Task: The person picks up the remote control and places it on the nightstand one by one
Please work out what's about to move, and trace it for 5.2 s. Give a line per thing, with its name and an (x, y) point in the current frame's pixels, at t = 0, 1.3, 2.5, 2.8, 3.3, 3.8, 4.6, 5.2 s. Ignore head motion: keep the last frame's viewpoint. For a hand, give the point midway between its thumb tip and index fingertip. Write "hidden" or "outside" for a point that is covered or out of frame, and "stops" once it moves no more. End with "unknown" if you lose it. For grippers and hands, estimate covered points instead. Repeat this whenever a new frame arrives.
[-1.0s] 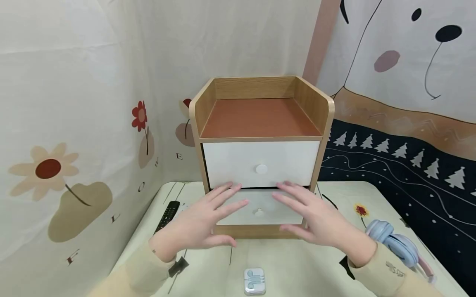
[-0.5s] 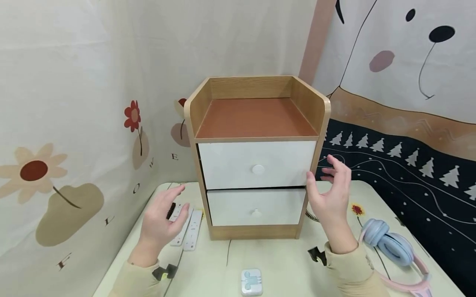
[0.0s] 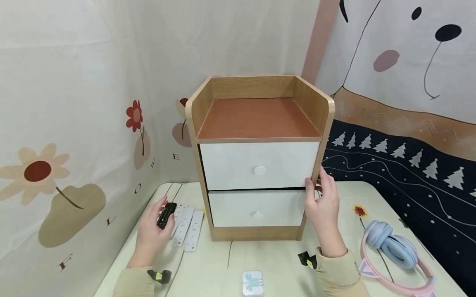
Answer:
black remote control: (166, 216) (164, 218) (164, 218) (164, 217) (168, 204) (170, 178) (182, 140) (245, 127)
left hand: (162, 206) (154, 223) (152, 228) (154, 225) (160, 215) (163, 193) (173, 163) (232, 150)

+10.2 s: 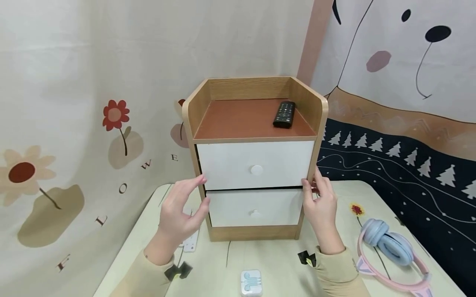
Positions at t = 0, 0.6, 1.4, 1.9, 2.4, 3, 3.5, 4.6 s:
short white remote control: hidden (174, 222) (174, 222) (174, 222) (173, 222) (172, 222) (171, 212) (159, 136)
left hand: (197, 188) (179, 210) (168, 223) (165, 229) (167, 232) (162, 232) (162, 220) (147, 157)

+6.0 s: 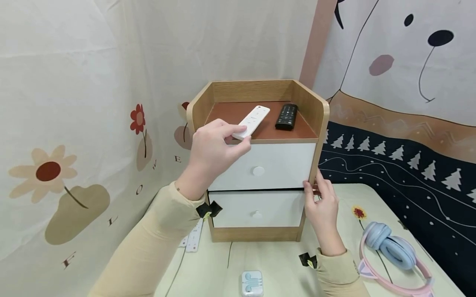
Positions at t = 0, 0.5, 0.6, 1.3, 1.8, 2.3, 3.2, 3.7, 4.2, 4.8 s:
short white remote control: (251, 122) (262, 122) (263, 122) (268, 117) stops
left hand: (239, 134) (252, 131) (252, 130) (263, 125) (264, 123) (263, 122) (243, 130) (211, 146) (177, 170) (178, 200)

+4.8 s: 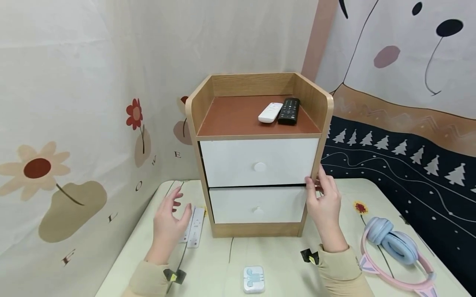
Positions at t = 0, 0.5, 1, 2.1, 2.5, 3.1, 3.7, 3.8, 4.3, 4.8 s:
long white remote control: (187, 225) (187, 225) (187, 225) (184, 221) (183, 214) (180, 176) (166, 130) (169, 125) (194, 109) (234, 116)
left hand: (178, 197) (178, 212) (180, 221) (174, 229) (174, 221) (172, 188) (159, 148) (161, 143) (184, 130) (221, 134)

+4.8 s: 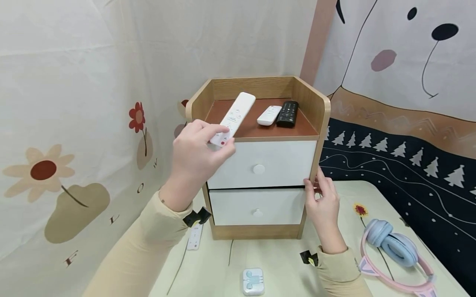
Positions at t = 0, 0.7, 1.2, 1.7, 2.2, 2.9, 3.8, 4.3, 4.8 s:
long white remote control: (233, 119) (245, 121) (251, 116) stops
left hand: (221, 136) (236, 130) (246, 126) (246, 124) (245, 124) (238, 123) (192, 163) (188, 191) (188, 210)

